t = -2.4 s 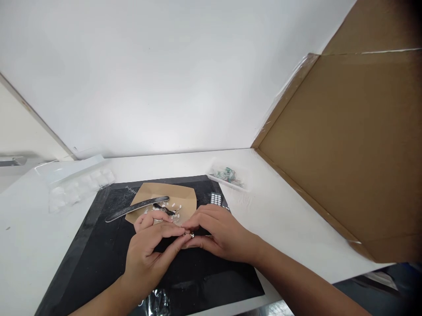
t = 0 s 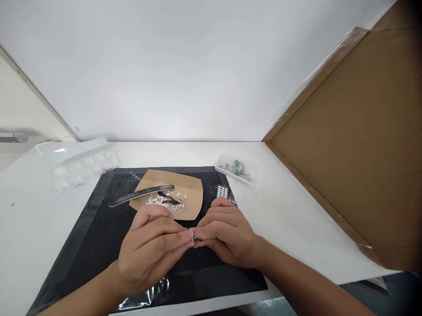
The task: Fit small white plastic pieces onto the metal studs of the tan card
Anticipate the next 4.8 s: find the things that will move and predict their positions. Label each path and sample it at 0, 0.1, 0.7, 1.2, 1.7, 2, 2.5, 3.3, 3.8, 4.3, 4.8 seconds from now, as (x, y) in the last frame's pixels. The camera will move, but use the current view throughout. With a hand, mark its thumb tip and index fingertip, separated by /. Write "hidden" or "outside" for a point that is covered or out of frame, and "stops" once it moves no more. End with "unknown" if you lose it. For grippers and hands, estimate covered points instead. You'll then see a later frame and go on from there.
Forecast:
small shiny metal stud: (194, 239) (193, 238) (192, 237) (191, 232) (189, 228) stops
left hand: (187, 234)/(196, 235) (185, 234)/(194, 235) (188, 232)/(190, 241) (184, 229)/(194, 231) (183, 227)/(188, 234) (183, 225)/(190, 223) (180, 225)/(189, 228) (182, 225)/(194, 228) (183, 225)/(187, 237) (183, 225)/(194, 226) (180, 225)/(185, 232)
right hand: (195, 242)/(197, 239) (195, 239)/(195, 236) (194, 234)/(193, 233) (191, 233)/(197, 233) (191, 229)/(195, 229) (189, 230)/(195, 231) (191, 227)/(195, 229) (189, 230)/(195, 232) (190, 227)/(192, 228) (190, 227)/(195, 230) (191, 225)/(193, 227)

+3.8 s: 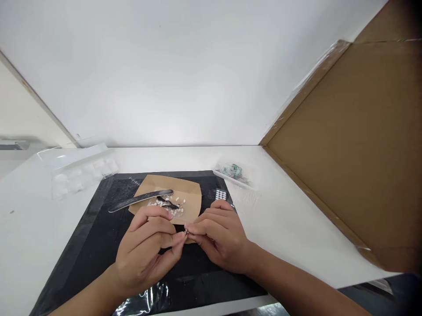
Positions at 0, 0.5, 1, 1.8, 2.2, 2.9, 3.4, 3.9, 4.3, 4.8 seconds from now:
small shiny metal stud: (187, 233) (189, 231) (187, 231) (188, 231) (187, 232) (186, 227) (195, 215) (201, 200) (204, 205) (203, 206)
teal-handled tweezers: hidden hidden hidden hidden hidden hidden (216, 223) (220, 213) stops
left hand: (181, 229)/(186, 241) (182, 230)/(192, 230) (179, 230)/(184, 236) (180, 231)/(187, 233) (178, 238)/(187, 241) (174, 232)/(181, 235) (160, 219)/(160, 231) (165, 208)/(169, 213) (172, 210)/(171, 213) (162, 199)/(169, 197)
right hand: (189, 231)/(190, 232) (189, 231)/(194, 235) (190, 229)/(191, 231) (190, 229)/(193, 232) (192, 226)/(192, 231) (192, 224)/(190, 224) (198, 214)/(193, 215) (209, 203)/(195, 198) (208, 202)/(198, 202) (205, 204)/(199, 203)

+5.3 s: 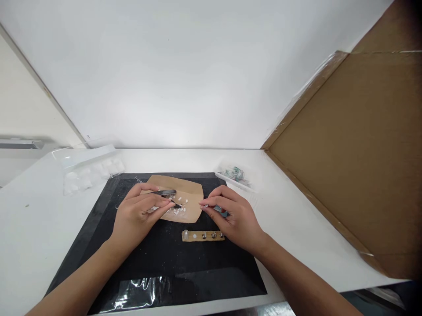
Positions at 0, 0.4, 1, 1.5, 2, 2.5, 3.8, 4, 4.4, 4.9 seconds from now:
small shiny metal stud: (204, 206) (203, 207) (204, 207) (198, 228) (195, 234) stops
small shiny metal stud: (204, 235) (204, 235) (204, 235) (204, 235) (204, 235) hidden (202, 228) (201, 223) (203, 218) (192, 228)
left hand: (170, 202)/(169, 202) (168, 198)/(172, 196) (162, 202)/(164, 208) (170, 216)/(169, 221) (183, 240)/(182, 228) (192, 246)/(191, 228) (189, 238)/(185, 233) (188, 237)/(185, 233) (192, 242)/(188, 227) (188, 232)/(192, 225)
right hand: (206, 205)/(199, 204) (205, 207)/(199, 206) (205, 208)/(200, 207) (198, 232)/(192, 213) (197, 239)/(188, 222) (197, 238)/(190, 225) (208, 227)/(194, 213) (207, 224)/(195, 207) (205, 221)/(202, 196) (197, 231)/(194, 212)

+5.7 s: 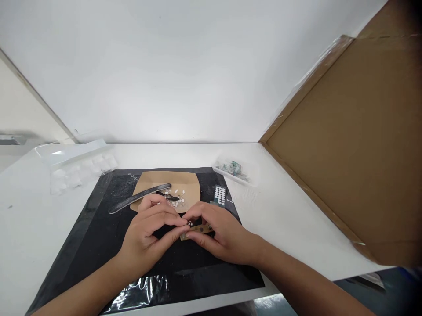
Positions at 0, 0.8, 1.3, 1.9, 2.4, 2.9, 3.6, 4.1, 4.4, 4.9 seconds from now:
small shiny metal stud: (189, 224) (190, 236) (188, 237) (188, 236) (189, 237) (188, 237) (187, 232) stops
left hand: (186, 225)/(187, 226) (187, 237)/(191, 239) (184, 237)/(187, 241) (182, 231)/(187, 236) (187, 238)/(187, 239) (182, 237)/(185, 243) (179, 230)/(184, 237) (177, 233)/(180, 235) (183, 235)/(190, 231) (181, 233)/(187, 237)
right hand: (187, 237)/(184, 222) (193, 230)/(191, 234) (192, 234)/(190, 237) (193, 230)/(192, 232) (193, 233)/(191, 234) (194, 230)/(192, 234) (192, 229)/(191, 229) stops

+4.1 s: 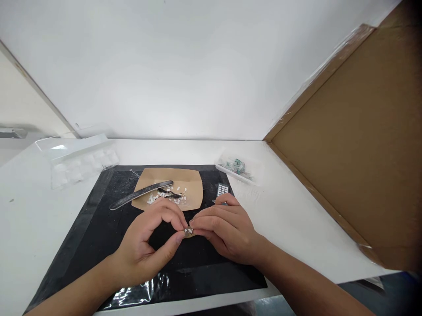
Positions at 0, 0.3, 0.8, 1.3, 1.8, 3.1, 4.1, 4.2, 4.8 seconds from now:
small shiny metal stud: (189, 231) (191, 231) (191, 232) (190, 231) (197, 221) (207, 203) (205, 226) stops
teal-handled tweezers: (224, 204) (224, 203) (225, 204) (226, 204) (228, 199) (231, 208) hidden hidden hidden
left hand: (179, 232)/(183, 233) (186, 234)/(193, 230) (183, 232)/(189, 235) (180, 227)/(184, 232) (179, 222)/(180, 227) (167, 203)/(175, 201) (173, 208)/(183, 202) (172, 206)/(181, 199) (171, 199)/(171, 198)
right hand: (195, 227)/(195, 227) (196, 227)/(195, 227) (196, 228)/(195, 228) (198, 228)/(195, 228) (202, 219)/(199, 218) (208, 204)/(200, 204) (204, 228)/(202, 223) (205, 229)/(200, 219) (208, 225)/(198, 220)

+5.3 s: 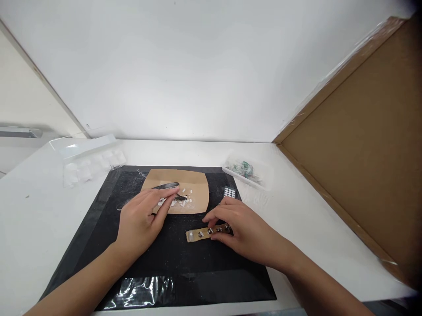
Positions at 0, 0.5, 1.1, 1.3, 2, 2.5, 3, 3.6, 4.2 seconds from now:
small shiny metal stud: (219, 229) (219, 229) (219, 229) (219, 229) (219, 229) (219, 229) (216, 223) (212, 217) (202, 231)
left hand: (173, 197)/(179, 189) (175, 195)/(171, 194) (176, 201)/(182, 194) (192, 231)/(193, 215) (196, 240)/(192, 230) (194, 239)/(192, 230) (194, 238)/(193, 227) (195, 231)/(199, 224) (196, 232)/(208, 228)
right hand: (216, 234)/(207, 226) (214, 231)/(204, 223) (214, 236)/(204, 223) (216, 234)/(206, 224) (216, 234)/(204, 224) (221, 230)/(214, 221) (217, 223)/(207, 213) (213, 218)/(220, 208) (205, 230)/(206, 211)

